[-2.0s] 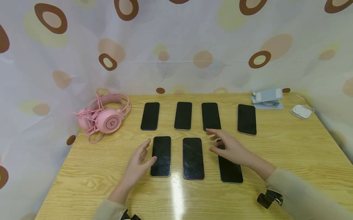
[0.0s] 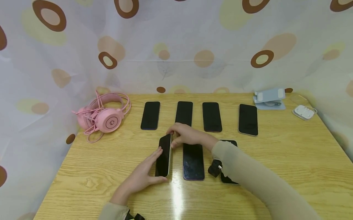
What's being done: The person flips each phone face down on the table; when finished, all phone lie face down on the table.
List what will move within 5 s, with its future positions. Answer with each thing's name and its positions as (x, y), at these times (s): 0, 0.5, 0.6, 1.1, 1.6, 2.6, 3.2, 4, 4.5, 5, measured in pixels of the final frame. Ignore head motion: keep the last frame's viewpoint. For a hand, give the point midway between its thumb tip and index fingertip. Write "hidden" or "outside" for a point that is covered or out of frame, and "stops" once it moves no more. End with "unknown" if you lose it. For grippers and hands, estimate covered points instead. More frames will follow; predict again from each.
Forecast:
pale yellow phone: (164, 155) (160, 153) (158, 154) (154, 155) (155, 154) (158, 155) stops
left hand: (170, 161) (164, 159) (162, 158) (157, 160) (155, 159) (161, 160) (190, 162) (195, 164) stops
right hand: (173, 139) (164, 136) (163, 136) (158, 139) (158, 138) (167, 138) (191, 136) (200, 142) stops

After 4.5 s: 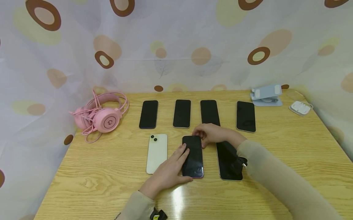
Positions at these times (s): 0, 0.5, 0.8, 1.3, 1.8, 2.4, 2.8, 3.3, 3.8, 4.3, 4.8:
pink-purple phone: (192, 156) (192, 157) (194, 155) (193, 153) (187, 153) stops
left hand: (194, 161) (195, 161) (197, 160) (196, 157) (193, 158) (190, 156) (190, 157) (192, 158) (202, 158) (227, 168) (233, 170)
right hand: (200, 140) (201, 139) (200, 136) (195, 133) (189, 132) (186, 132) (183, 135) (185, 136) (198, 133) (227, 134) (233, 141)

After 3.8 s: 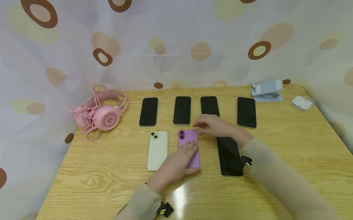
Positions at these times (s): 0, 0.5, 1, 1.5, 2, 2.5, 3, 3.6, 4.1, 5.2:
pale blue-white phone: (229, 155) (229, 155) (229, 155) (230, 155) (229, 157) (228, 158) (227, 154) (224, 152) (220, 151) (219, 150)
left hand: (202, 155) (227, 165) (234, 166) (233, 164) (233, 164) (233, 164) (231, 161) (228, 157) (222, 156) (217, 153)
right hand: (199, 130) (228, 131) (233, 138) (233, 139) (235, 140) (235, 139) (233, 134) (228, 132) (221, 131) (215, 133)

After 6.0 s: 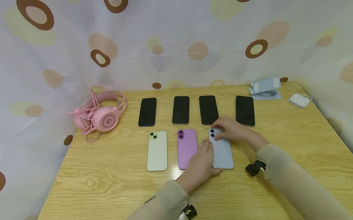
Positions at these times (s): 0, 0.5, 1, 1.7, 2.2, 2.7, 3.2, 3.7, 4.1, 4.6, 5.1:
deep blue phone: (147, 112) (147, 112) (147, 112) (147, 112) (147, 113) (148, 111) (142, 110) (139, 110) (138, 111) (145, 114) (145, 114)
left hand: (218, 154) (205, 135) (152, 113) (146, 118) (147, 119) (148, 119) (146, 115) (140, 114) (139, 116) (144, 120) (144, 120)
right hand: (215, 133) (215, 133) (204, 127) (161, 116) (160, 116) (157, 114) (148, 113) (147, 118) (150, 119) (157, 119) (158, 119)

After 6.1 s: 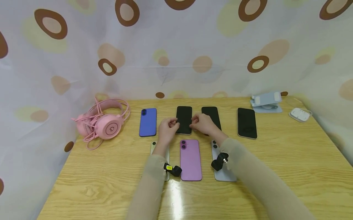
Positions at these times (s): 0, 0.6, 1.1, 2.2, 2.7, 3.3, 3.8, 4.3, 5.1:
pale blue-white phone: (184, 120) (184, 120) (182, 118) (173, 116) (172, 117) (178, 120) stops
left hand: (182, 121) (182, 124) (181, 124) (173, 116) (171, 119) (176, 126) (175, 124) (198, 120) (207, 123)
right hand: (194, 122) (194, 122) (190, 119) (179, 122) (182, 126) (189, 126) (190, 125) (209, 120) (221, 125)

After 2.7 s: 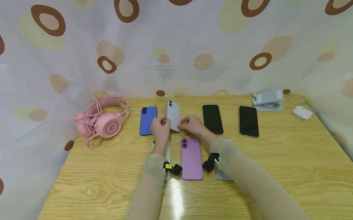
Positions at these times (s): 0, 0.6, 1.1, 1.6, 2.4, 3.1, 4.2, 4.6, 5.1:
pink-purple phone: (213, 119) (213, 119) (213, 119) (213, 119) (213, 119) (213, 117) (204, 115) (200, 115) (204, 117)
left hand: (172, 118) (177, 124) (176, 122) (199, 118) (209, 122) (208, 123) (207, 116) (201, 116) (202, 119)
right hand: (183, 124) (190, 125) (190, 124) (210, 118) (222, 124) (222, 119) (209, 116) (210, 123) (213, 124)

